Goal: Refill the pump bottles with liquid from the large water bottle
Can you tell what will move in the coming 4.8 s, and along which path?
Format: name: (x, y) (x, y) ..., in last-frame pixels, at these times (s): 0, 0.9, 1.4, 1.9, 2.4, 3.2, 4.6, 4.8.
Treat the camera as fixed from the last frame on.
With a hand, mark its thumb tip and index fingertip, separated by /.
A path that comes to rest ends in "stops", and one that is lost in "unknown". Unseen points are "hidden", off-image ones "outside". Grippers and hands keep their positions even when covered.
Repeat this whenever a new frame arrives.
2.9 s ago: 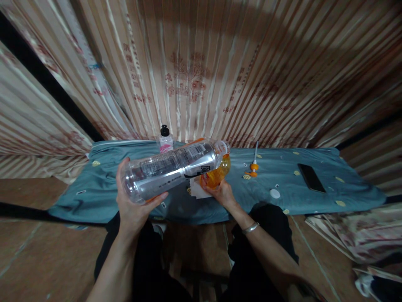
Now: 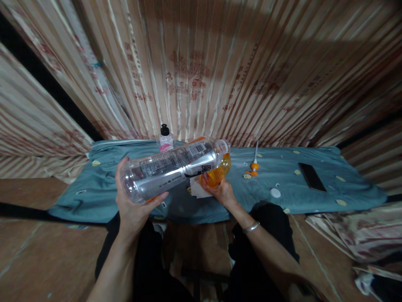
left hand: (169, 191)/(127, 157) (169, 191)/(127, 157) (169, 191)/(127, 157) (169, 191)/(127, 157) (169, 190)/(127, 157) (168, 190)/(127, 157) (168, 189)/(135, 163) (166, 189)/(132, 165)

